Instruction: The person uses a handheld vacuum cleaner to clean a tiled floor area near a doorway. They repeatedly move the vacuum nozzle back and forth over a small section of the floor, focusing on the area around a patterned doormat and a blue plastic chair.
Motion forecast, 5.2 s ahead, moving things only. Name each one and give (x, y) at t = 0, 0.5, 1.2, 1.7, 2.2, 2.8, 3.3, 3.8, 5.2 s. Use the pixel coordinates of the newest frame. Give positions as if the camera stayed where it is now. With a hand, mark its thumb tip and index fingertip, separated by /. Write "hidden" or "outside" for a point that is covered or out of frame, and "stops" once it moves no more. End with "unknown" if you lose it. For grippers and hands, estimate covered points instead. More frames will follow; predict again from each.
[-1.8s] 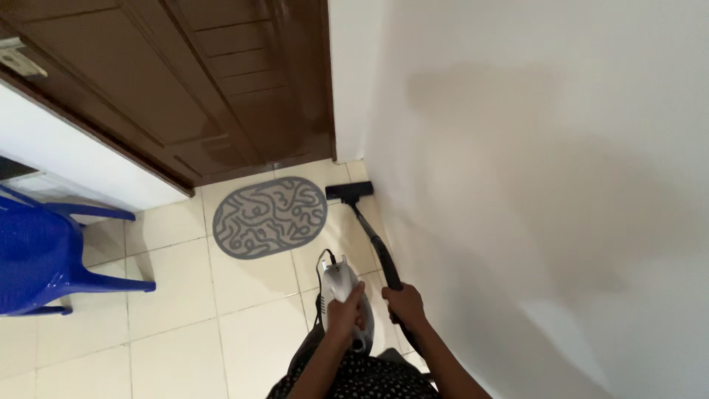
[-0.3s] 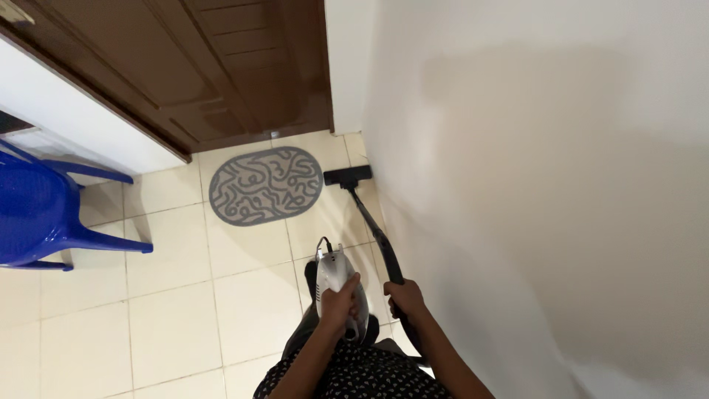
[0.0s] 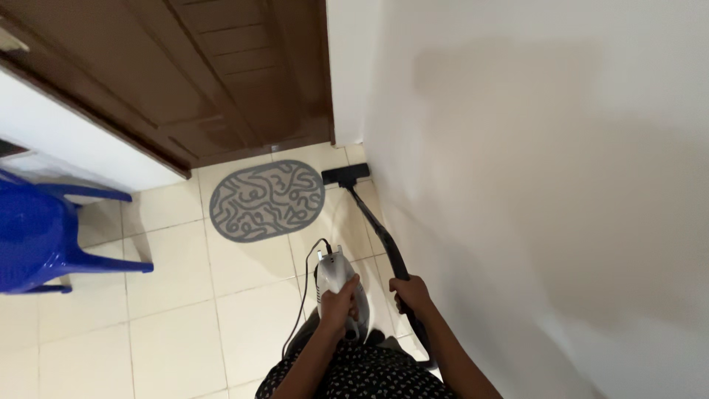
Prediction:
silver handheld vacuum cleaner body: (339, 287) (315, 247) (333, 281) (356, 314) (348, 296) (321, 254) (322, 254) (334, 312) (310, 390)
black vacuum wand with floor nozzle: (383, 234) (364, 193) (374, 223) (392, 257) (387, 246) (366, 201) (369, 204) (377, 248) (357, 321)
left hand: (357, 278)/(352, 298) (332, 237)/(324, 255) (349, 269)/(343, 289) (374, 304)/(370, 322) (368, 288)/(362, 307) (335, 242)/(328, 258) (336, 242)/(327, 259) (350, 299)/(344, 319) (332, 383)/outside
right hand: (391, 287)/(396, 292) (369, 241)/(374, 247) (381, 272)/(386, 278) (401, 309)/(404, 315) (395, 297)/(399, 303) (373, 249)/(377, 254) (374, 250)/(378, 257) (386, 300)/(391, 307) (363, 383)/(368, 393)

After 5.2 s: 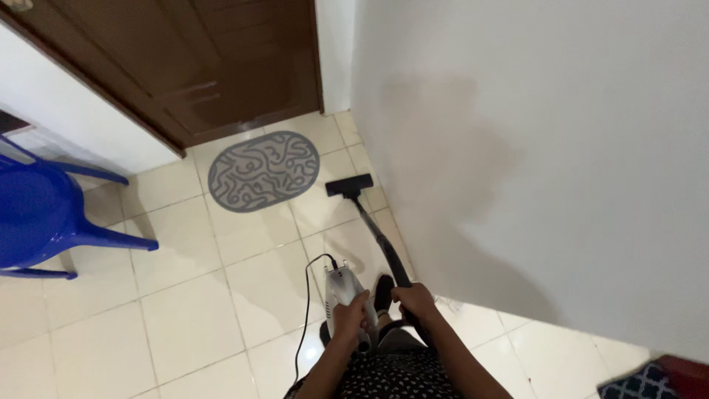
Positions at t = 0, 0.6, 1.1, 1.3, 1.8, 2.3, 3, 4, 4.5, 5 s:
silver handheld vacuum cleaner body: (348, 299) (371, 262) (365, 199) (353, 188) (351, 206) (377, 242) (358, 220) (346, 200) (371, 248) (370, 266)
black vacuum wand with floor nozzle: (382, 242) (394, 213) (380, 161) (372, 145) (381, 167) (400, 203) (387, 184) (382, 147) (394, 190) (393, 212)
left hand: (368, 292)/(364, 307) (389, 255)/(386, 271) (382, 195)/(375, 210) (369, 183)/(364, 196) (367, 200)/(363, 212) (395, 237)/(392, 252) (376, 215)/(370, 229) (357, 192)/(354, 204) (388, 242)/(384, 255) (387, 260)/(384, 273)
right hand: (394, 294)/(399, 303) (408, 260)/(413, 265) (396, 204)/(401, 210) (383, 184)/(390, 189) (398, 213)/(403, 219) (414, 257)/(418, 263) (396, 233)/(402, 237) (389, 188)/(394, 192) (404, 240)/(408, 245) (406, 265)/(411, 269)

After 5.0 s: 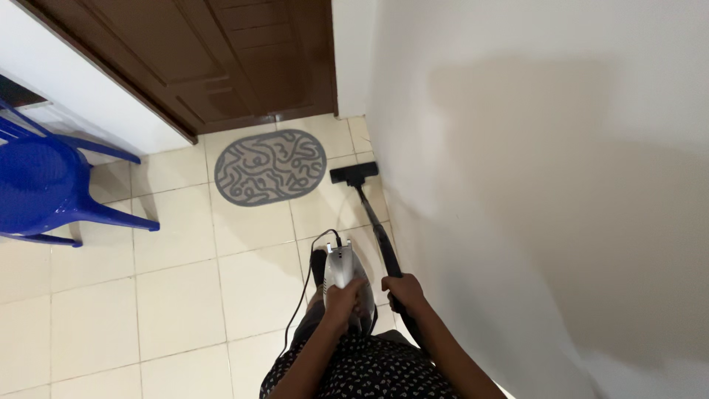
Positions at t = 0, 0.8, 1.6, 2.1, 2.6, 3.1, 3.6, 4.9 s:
silver handheld vacuum cleaner body: (345, 283) (335, 204) (341, 222) (359, 276) (353, 265) (332, 204) (327, 201) (286, 348)
black vacuum wand with floor nozzle: (379, 229) (376, 162) (381, 181) (392, 228) (384, 219) (370, 173) (370, 154) (339, 285)
left hand: (363, 280)/(358, 293) (349, 201)/(342, 212) (354, 218)/(348, 230) (374, 272)/(369, 286) (368, 264)/(363, 279) (346, 202)/(338, 214) (339, 197)/(333, 208) (304, 344)/(298, 359)
right hand: (384, 285)/(389, 291) (379, 209)/(383, 214) (385, 229)/(389, 233) (397, 283)/(401, 288) (389, 271)/(395, 276) (370, 219)/(374, 222) (369, 197)/(374, 202) (330, 337)/(335, 341)

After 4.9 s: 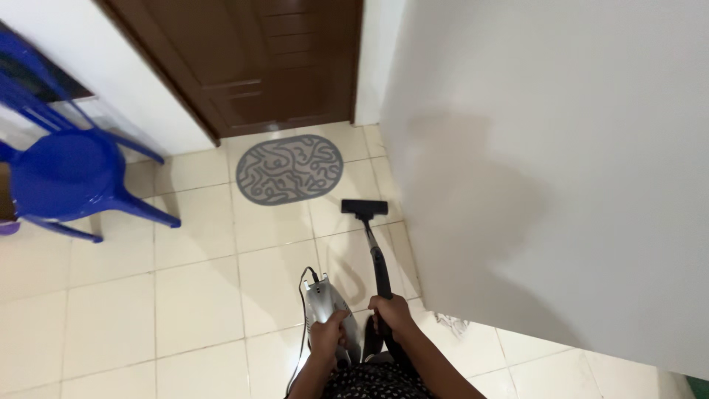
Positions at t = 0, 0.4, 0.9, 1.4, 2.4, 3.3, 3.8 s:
silver handheld vacuum cleaner body: (329, 315) (322, 316) (336, 293) (366, 271) (322, 329) (332, 376) outside
black vacuum wand with floor nozzle: (376, 255) (364, 257) (375, 229) (396, 208) (373, 267) (365, 282) (313, 333)
left hand: (346, 311)/(341, 325) (341, 310)/(337, 324) (352, 287)/(347, 300) (384, 266)/(383, 278) (341, 323)/(337, 338) (346, 361)/(349, 372) outside
right hand: (370, 303)/(374, 308) (358, 306)/(362, 309) (369, 272)/(374, 276) (396, 247)/(402, 251) (373, 321)/(377, 328) (365, 336)/(372, 337) (330, 391)/(336, 390)

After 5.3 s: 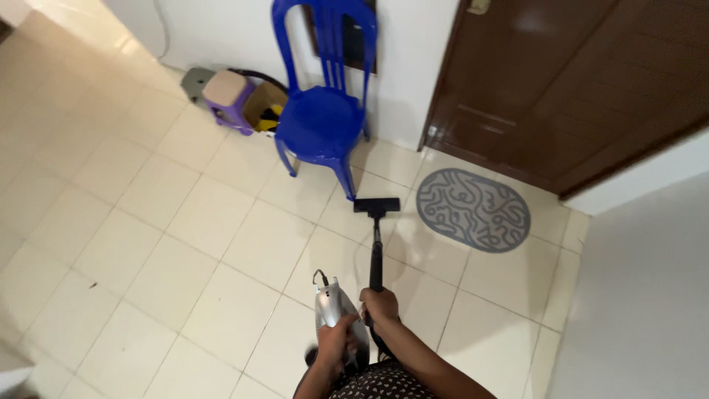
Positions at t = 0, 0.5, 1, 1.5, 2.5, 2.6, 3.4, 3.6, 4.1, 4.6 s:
silver handheld vacuum cleaner body: (337, 320) (319, 269) (296, 258) (298, 257) (295, 190) (292, 191) (292, 250) (292, 261) (292, 260) (289, 209)
black vacuum wand with floor nozzle: (377, 247) (367, 220) (351, 223) (347, 225) (361, 165) (361, 165) (350, 210) (347, 223) (343, 220) (346, 174)
left hand: (354, 316)/(348, 329) (333, 270)/(327, 280) (311, 262)/(302, 270) (313, 262)/(307, 269) (304, 193)/(293, 197) (302, 193)/(292, 198) (306, 255)/(296, 262) (305, 268)/(295, 274) (305, 266)/(295, 272) (301, 213)/(291, 218)
right hand: (361, 295)/(363, 299) (351, 262)/(355, 265) (326, 264)/(328, 269) (324, 255)/(323, 271) (338, 193)/(337, 199) (339, 193)/(338, 201) (328, 244)/(332, 253) (324, 253)/(328, 267) (322, 246)/(327, 263) (322, 202)/(326, 207)

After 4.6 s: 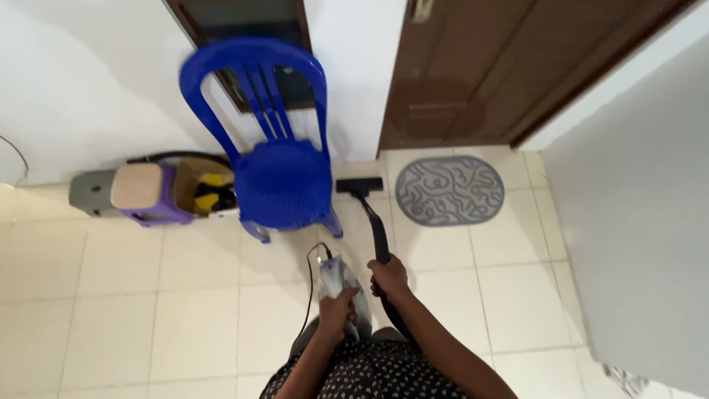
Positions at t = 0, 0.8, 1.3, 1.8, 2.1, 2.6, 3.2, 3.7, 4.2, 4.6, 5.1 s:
silver handheld vacuum cleaner body: (342, 292) (323, 279) (366, 325) (370, 379) outside outside outside outside outside outside (331, 361)
black vacuum wand with floor nozzle: (376, 221) (374, 199) (401, 248) (400, 289) (391, 305) (363, 345) (337, 340) (339, 348) (339, 393) (358, 345) (379, 291)
left hand: (357, 289)/(350, 301) (335, 271)/(329, 284) (381, 317)/(378, 330) (386, 369)/(385, 381) (370, 394)/outside outside outside outside outside outside (351, 361)/(344, 376)
right hand: (369, 264)/(374, 266) (371, 235)/(375, 238) (405, 295)/(408, 297) (403, 344)/(406, 343) (386, 357)/(389, 359) (349, 396)/outside (329, 392)/(331, 395) outside outside outside (378, 349)/(379, 353)

